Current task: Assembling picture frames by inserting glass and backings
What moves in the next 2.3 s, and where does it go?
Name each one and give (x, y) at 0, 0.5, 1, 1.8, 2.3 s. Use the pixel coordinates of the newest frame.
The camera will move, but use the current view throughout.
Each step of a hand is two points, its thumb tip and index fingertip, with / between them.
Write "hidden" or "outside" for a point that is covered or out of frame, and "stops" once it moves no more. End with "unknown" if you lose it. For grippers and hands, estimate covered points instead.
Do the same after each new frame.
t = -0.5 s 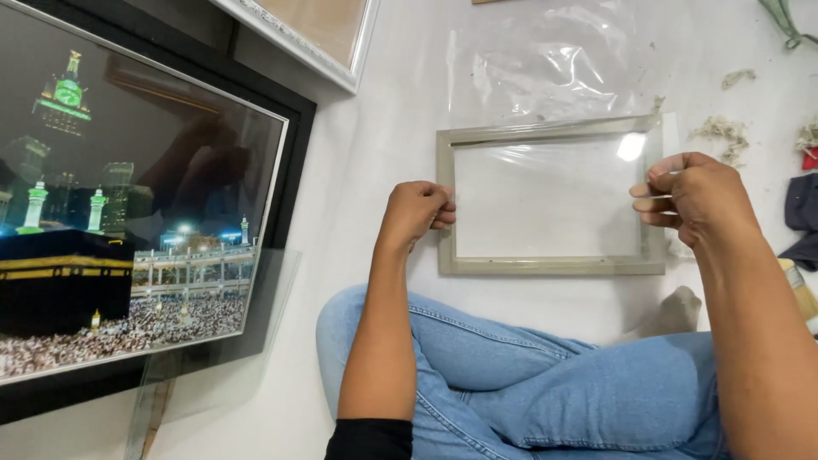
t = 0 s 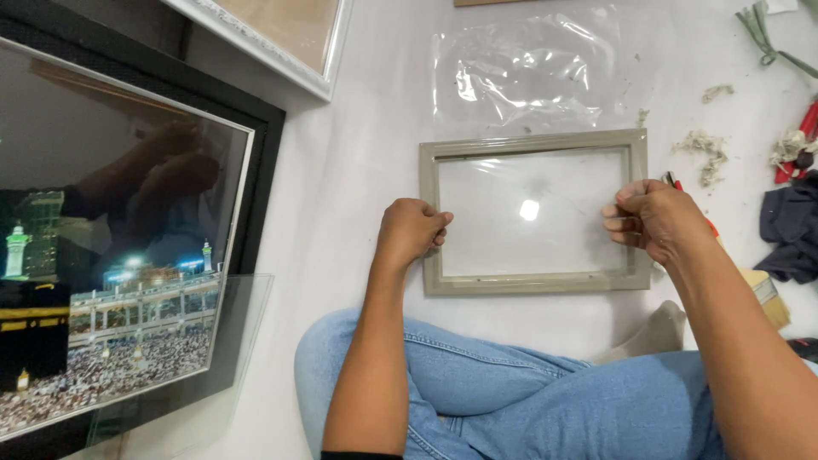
right hand: (625, 194)/(621, 194) (615, 197)/(628, 204) (616, 197)/(631, 204) (623, 201)/(630, 209) (635, 198)/(644, 199)

